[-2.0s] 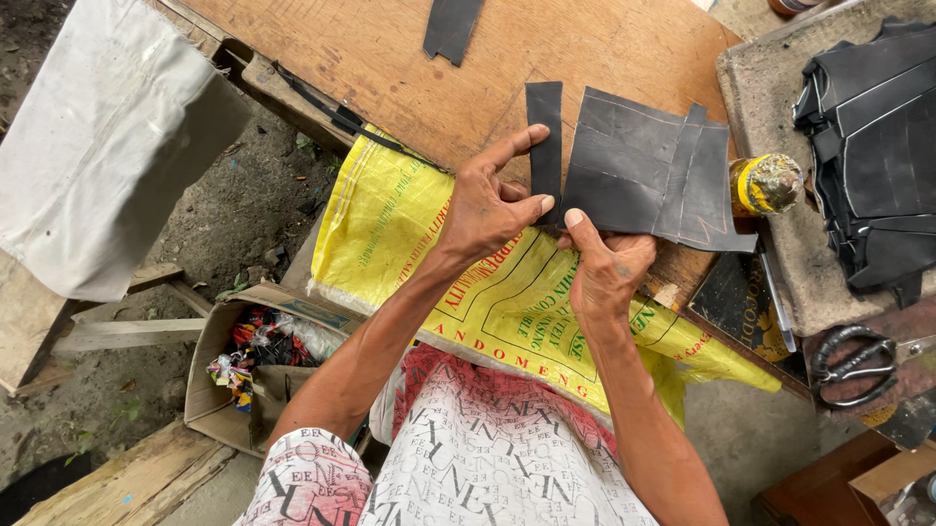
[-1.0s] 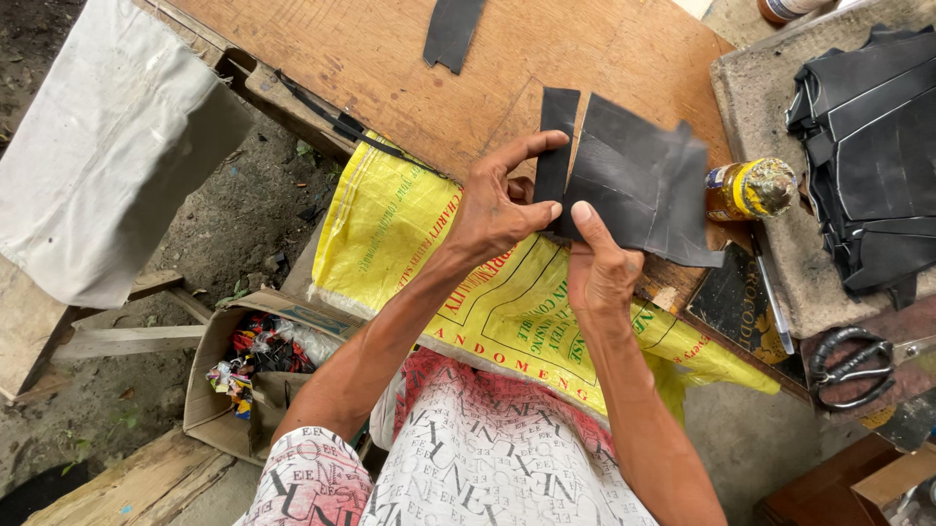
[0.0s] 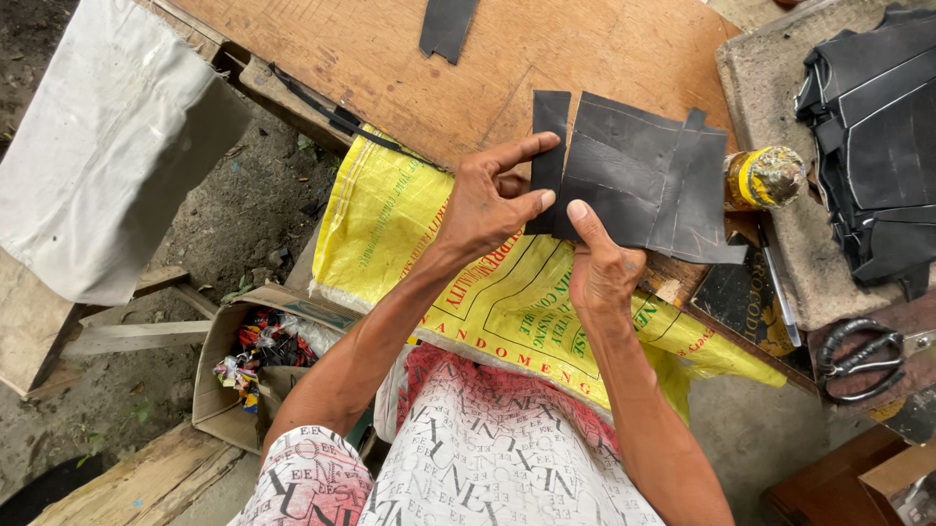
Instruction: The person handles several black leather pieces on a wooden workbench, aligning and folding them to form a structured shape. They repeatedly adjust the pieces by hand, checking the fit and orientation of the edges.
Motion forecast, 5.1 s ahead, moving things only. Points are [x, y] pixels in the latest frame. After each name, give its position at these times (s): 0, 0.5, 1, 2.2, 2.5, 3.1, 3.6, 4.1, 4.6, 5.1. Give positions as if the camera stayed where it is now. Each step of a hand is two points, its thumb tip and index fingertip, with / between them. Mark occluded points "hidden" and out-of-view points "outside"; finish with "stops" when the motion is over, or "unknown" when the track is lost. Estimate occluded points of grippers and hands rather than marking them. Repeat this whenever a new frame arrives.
large black leather panel: [645, 177] [650, 174] [651, 182] [639, 184] [643, 183] [655, 180] [658, 183] [652, 198] [623, 211] [621, 235]
straight black leather strip: [547, 162] [542, 165] [543, 172] [547, 176] [550, 177] [549, 180] [548, 180] [552, 187] [551, 192] [546, 193]
left hand: [545, 199]/[550, 137] [542, 194]/[544, 136] [545, 199]/[544, 147] [560, 187]/[550, 153] [555, 189]/[550, 153] [554, 192]/[546, 157] [554, 191]/[545, 158] [565, 199]/[555, 156] [561, 213]/[572, 144] [547, 215]/[565, 151]
right hand: [577, 209]/[601, 190] [572, 208]/[604, 186] [568, 212]/[610, 185] [580, 196]/[616, 179] [584, 194]/[621, 176] [582, 196]/[621, 180] [578, 196]/[617, 185] [583, 211]/[614, 197] [600, 189]/[634, 117] [584, 209]/[593, 191]

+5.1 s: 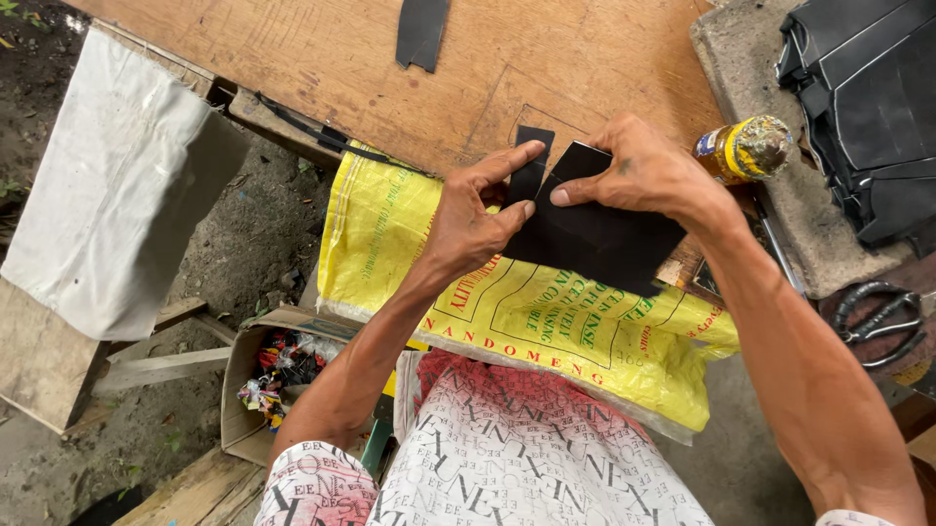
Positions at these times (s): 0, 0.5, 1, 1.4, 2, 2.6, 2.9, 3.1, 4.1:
large black leather panel: [603, 224] [612, 235] [611, 236] [607, 238] [602, 242] [593, 244] [593, 245] [590, 245] [592, 237]
straight black leather strip: [522, 190] [526, 199] [530, 203] [527, 207] [528, 208] [527, 217] [525, 220] [522, 222] [518, 224]
left hand: [526, 211]/[537, 146] [535, 211]/[536, 158] [538, 217]/[546, 161] [534, 208]/[533, 154] [533, 208]/[534, 156] [539, 211]/[543, 164] stops
right hand: [562, 201]/[572, 183] [572, 208]/[579, 184] [574, 210]/[580, 186] [572, 212]/[574, 189] [571, 211]/[574, 189] [571, 218]/[571, 201] [570, 221]/[570, 203] [566, 223]/[565, 205] [559, 210]/[554, 195]

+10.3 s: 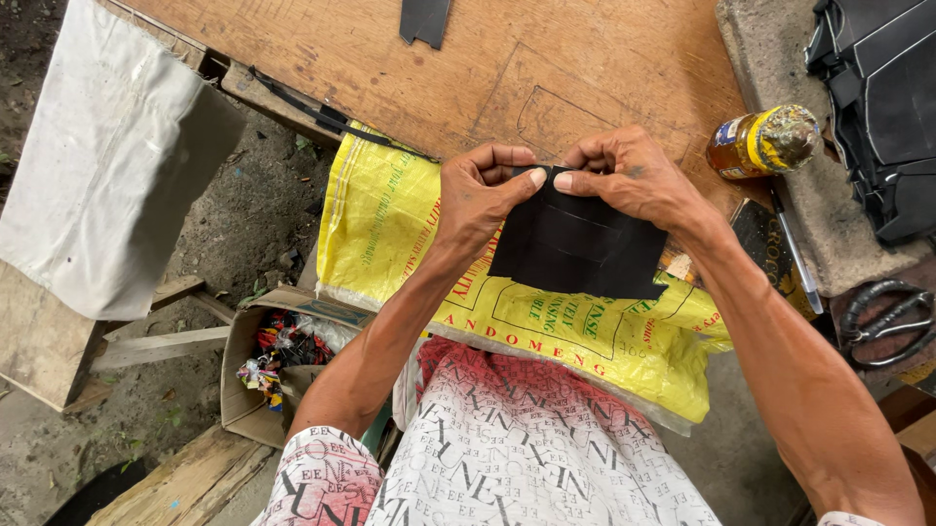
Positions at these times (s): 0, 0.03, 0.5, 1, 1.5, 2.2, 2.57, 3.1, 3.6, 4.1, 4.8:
large black leather panel: [591, 237] [591, 237] [594, 231] [588, 237] [593, 234] [592, 242] [601, 226] [595, 171] [596, 116] [598, 98] [596, 113]
straight black leather strip: [519, 221] [519, 221] [519, 215] [519, 220] [522, 219] [522, 224] [526, 218] [527, 170] [508, 136] [508, 122] [510, 133]
left hand: [537, 175]/[532, 158] [537, 175]/[531, 160] [530, 194]/[525, 153] [532, 190]/[529, 161] [536, 196]/[535, 167] [540, 197]/[540, 185] [545, 196]/[544, 176] [537, 139]/[504, 105] [507, 152]/[497, 112] [508, 144]/[498, 93] [513, 111]/[494, 61]
right hand: [560, 184]/[563, 178] [560, 184]/[563, 180] [555, 185]/[560, 174] [555, 202]/[553, 185] [557, 198]/[556, 183] [562, 205]/[551, 189] [569, 188]/[561, 168] [563, 260]/[566, 247] [557, 166]/[533, 127] [540, 164]/[522, 99] [520, 270]/[508, 245]

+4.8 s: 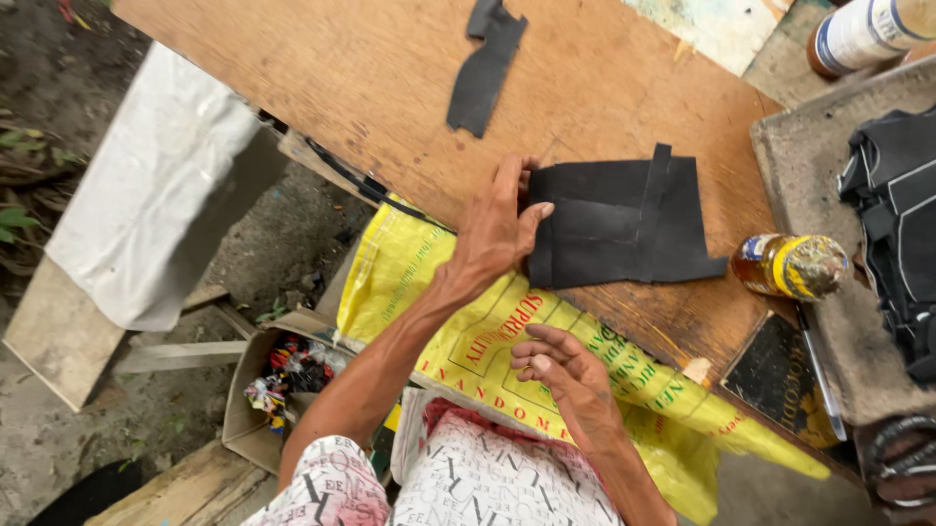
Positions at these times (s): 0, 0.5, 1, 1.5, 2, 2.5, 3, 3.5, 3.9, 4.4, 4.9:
large black leather panel: [627, 221] [626, 251] [625, 259] [620, 262] stops
straight black leather strip: [543, 226] [543, 246] [543, 250] [537, 252] [538, 252] [539, 252] [538, 251] [542, 250] [541, 253] stops
notched black leather piece: [486, 69] [498, 52] [475, 209] [500, 242] [502, 242] [504, 240] [502, 240] [498, 238] [498, 238] [498, 238] [503, 244]
left hand: [547, 207]/[535, 161] [491, 114]/[473, 96] [488, 262]/[483, 218] [504, 298]/[507, 254] [508, 296]/[508, 249] [509, 297]/[508, 250] [510, 299]/[507, 250] [511, 296]/[501, 246] [509, 297]/[500, 250] [509, 297]/[498, 250] [515, 290]/[507, 255]
right hand: [538, 358]/[528, 328] [579, 284]/[562, 274] [563, 297]/[561, 275] [541, 306]/[551, 283] [540, 306]/[548, 289] [539, 307]/[547, 291] [535, 308]/[549, 289] [536, 309]/[550, 288] [532, 309]/[547, 293] [530, 307]/[539, 304] [544, 304]/[560, 285]

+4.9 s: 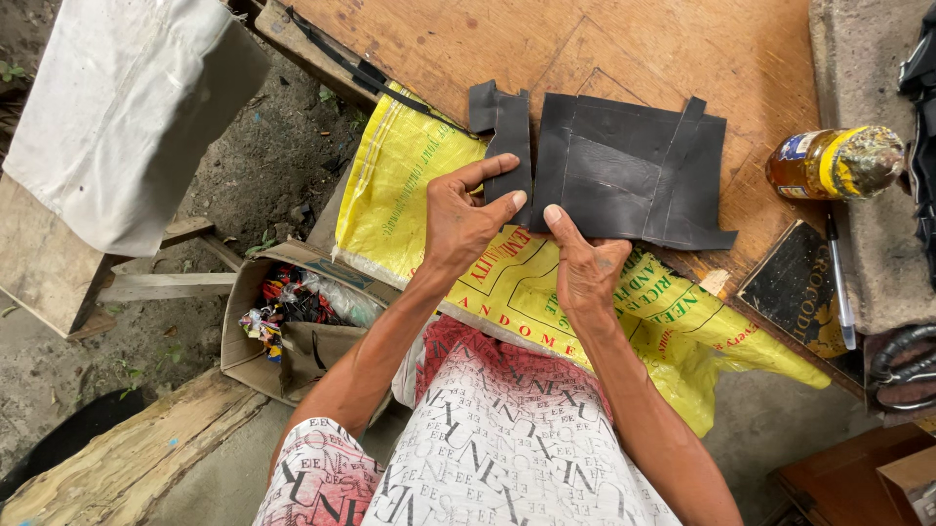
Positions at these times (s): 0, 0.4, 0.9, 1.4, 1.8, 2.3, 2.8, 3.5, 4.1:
large black leather panel: [643, 171] [641, 169] [638, 172] [639, 174] [636, 170] [638, 171] [634, 174] [625, 197] [618, 199]
straight black leather strip: [553, 162] [549, 162] [547, 164] [546, 165] [544, 162] [548, 164] [546, 165] [569, 165] [576, 165]
notched black leather piece: [507, 152] [506, 151] [505, 157] [505, 158] [503, 154] [505, 153] [508, 151] [532, 135] [537, 135]
left hand: [521, 197]/[513, 159] [522, 197]/[515, 157] [520, 199]/[518, 149] [523, 188]/[518, 151] [521, 181]/[518, 147] [527, 180]/[521, 145] [526, 181]/[520, 120] [543, 181]/[559, 110] [552, 171]/[563, 105]
right hand: [552, 212]/[570, 193] [549, 213]/[569, 192] [548, 214]/[569, 196] [545, 214]/[568, 197] [545, 213]/[567, 193] [543, 215]/[566, 194] [529, 268]/[514, 252] [585, 161]/[598, 148] [591, 162]/[601, 139]

